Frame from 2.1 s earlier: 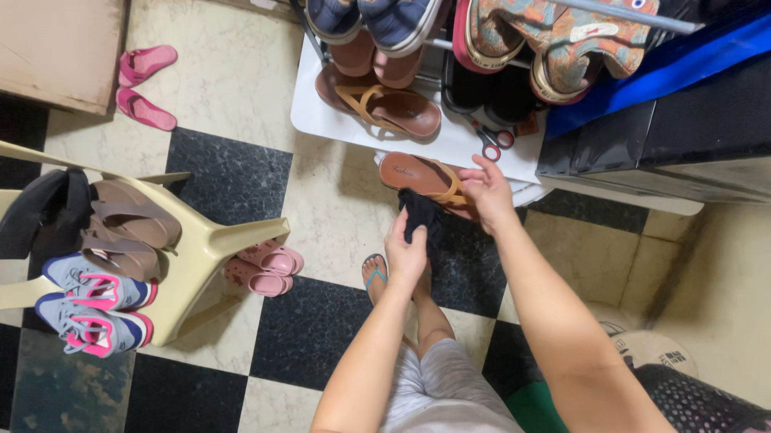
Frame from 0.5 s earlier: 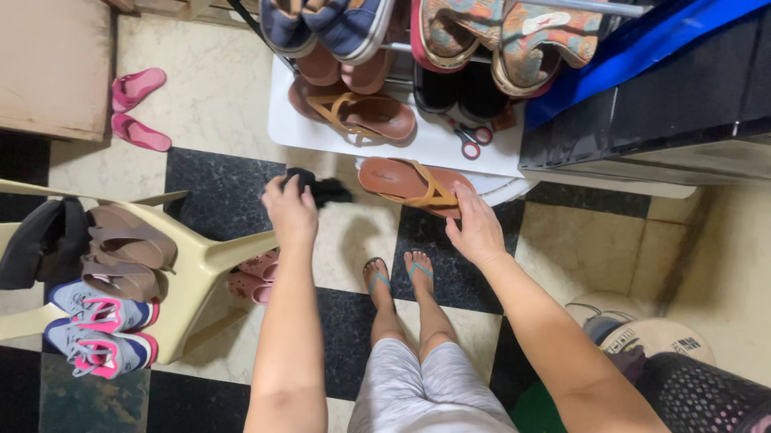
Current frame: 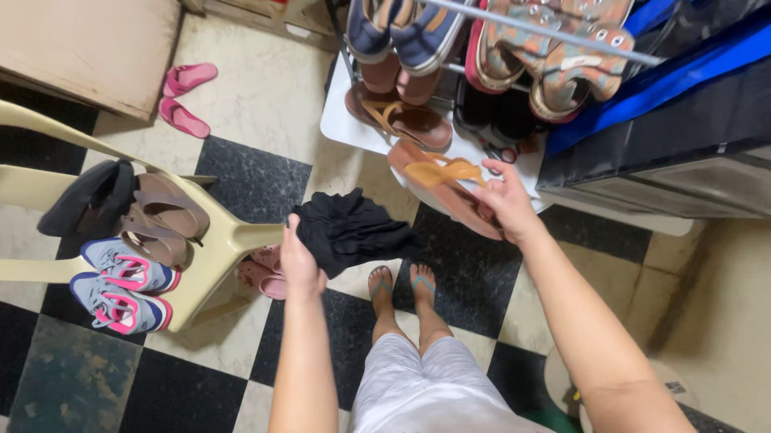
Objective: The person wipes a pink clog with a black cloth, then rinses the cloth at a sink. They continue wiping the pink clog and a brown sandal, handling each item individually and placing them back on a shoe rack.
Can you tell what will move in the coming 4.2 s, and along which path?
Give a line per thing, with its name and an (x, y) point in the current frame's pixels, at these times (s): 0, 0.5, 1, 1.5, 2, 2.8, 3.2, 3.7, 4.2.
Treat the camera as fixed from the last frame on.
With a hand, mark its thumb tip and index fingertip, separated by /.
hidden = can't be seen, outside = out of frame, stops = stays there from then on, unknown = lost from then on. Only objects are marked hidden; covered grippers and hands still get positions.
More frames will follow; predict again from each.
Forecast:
black cloth: (352, 231) (412, 162) (420, 221) (385, 266) (393, 255) (322, 167) (323, 198) (335, 209) (367, 225)
brown sandal with tan straps: (446, 188) (462, 186) (463, 156) (447, 129) (456, 114) (417, 233) (423, 233) (458, 203) (476, 174)
left hand: (289, 217)/(309, 205) (436, 171)/(410, 146) (427, 210)/(419, 190) (461, 278)/(460, 252) (465, 304)/(469, 276) (331, 152)/(311, 131) (322, 200)/(322, 149) (387, 236)/(359, 162) (446, 307)/(474, 323)
right hand: (474, 193)/(483, 164) (503, 195)/(485, 162) (515, 142)/(516, 174) (506, 132)/(504, 153) (520, 104)/(512, 136) (453, 261)/(408, 224) (456, 267)/(412, 228) (514, 213)/(484, 150) (537, 170)/(490, 157)

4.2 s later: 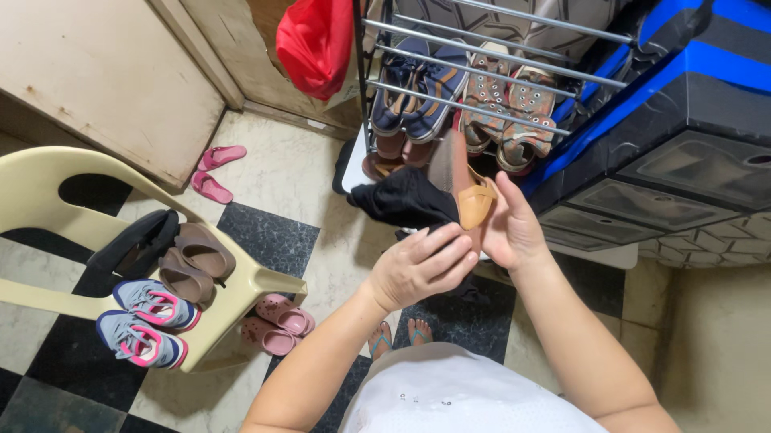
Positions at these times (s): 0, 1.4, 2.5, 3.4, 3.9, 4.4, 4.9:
black cloth: (405, 201) (441, 259) (396, 202) (376, 276) (337, 340) (317, 344) (321, 328)
brown sandal with tan straps: (466, 192) (451, 188) (453, 230) (429, 218) (364, 303) (339, 302) (327, 283)
left hand: (454, 259)/(473, 253) (442, 231)/(439, 214) (396, 181)/(394, 170) (366, 243)/(369, 238) (331, 342)/(316, 340) (313, 347)/(302, 349) (318, 332)/(311, 333)
right hand: (503, 177)/(474, 176) (453, 221)/(488, 163) (469, 263)/(491, 184) (465, 265)/(443, 176) (359, 317)/(362, 269) (330, 314)/(335, 281) (365, 307)/(368, 284)

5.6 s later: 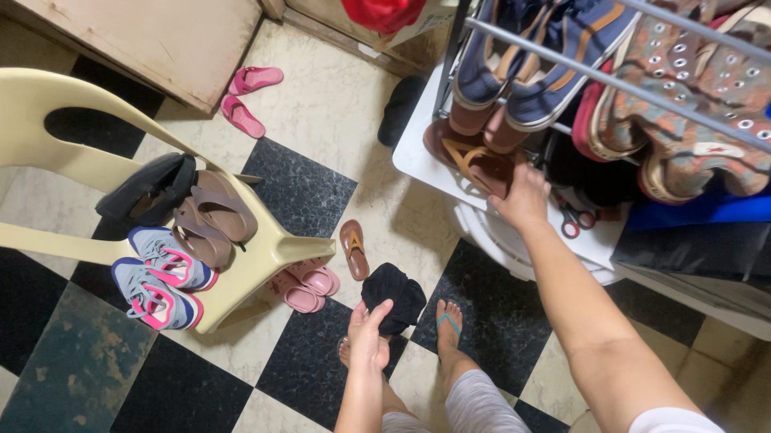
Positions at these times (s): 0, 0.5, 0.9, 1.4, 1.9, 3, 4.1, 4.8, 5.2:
black cloth: (393, 297) (411, 301) (405, 257) (456, 309) (484, 298) (507, 211) (538, 221) (540, 266) (522, 198)
brown sandal with tan straps: (473, 161) (471, 177) (467, 270) (490, 259) (509, 194) (499, 175) (499, 186) (507, 195) (488, 177)
left hand: (386, 303)/(375, 292) (397, 307)/(391, 289) (402, 265)/(379, 249) (445, 295)/(439, 282) (480, 295)/(454, 267) (488, 212)/(488, 170) (491, 210)/(486, 171) (496, 203)/(491, 162) (492, 206)/(468, 177)
right hand: (490, 199)/(522, 153) (475, 220)/(519, 172) (480, 324)/(538, 258) (495, 300)/(536, 257) (525, 251)/(544, 230) (516, 226)/(506, 206) (521, 237)/(516, 212) (551, 281)/(542, 256) (537, 213)/(525, 180)

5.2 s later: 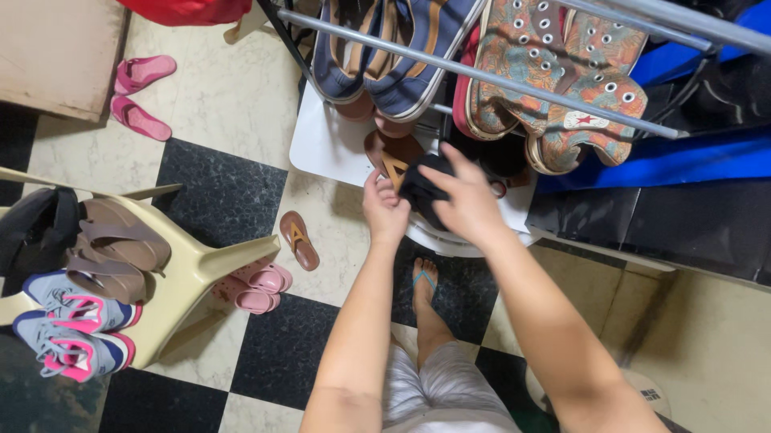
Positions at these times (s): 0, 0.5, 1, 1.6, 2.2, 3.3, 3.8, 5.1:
black cloth: (424, 190) (421, 191) (442, 193) (420, 175) (422, 200) (416, 236) (426, 207) (421, 202)
brown sandal with tan straps: (395, 166) (405, 168) (400, 190) (395, 182) (401, 191) (405, 197) (397, 199) (387, 196)
left hand: (406, 194)/(377, 168) (402, 203)/(382, 164) (382, 204)/(368, 186) (404, 201)/(383, 183) (392, 204)/(381, 177) (390, 185)/(406, 199) (395, 179)/(409, 189) (404, 232)/(404, 227)
right hand: (442, 203)/(423, 170) (438, 222)/(422, 201) (463, 211)/(448, 184) (429, 198)/(423, 169) (428, 231)/(417, 203) (430, 261)/(412, 241) (409, 239)/(407, 211) (416, 242)/(404, 216)

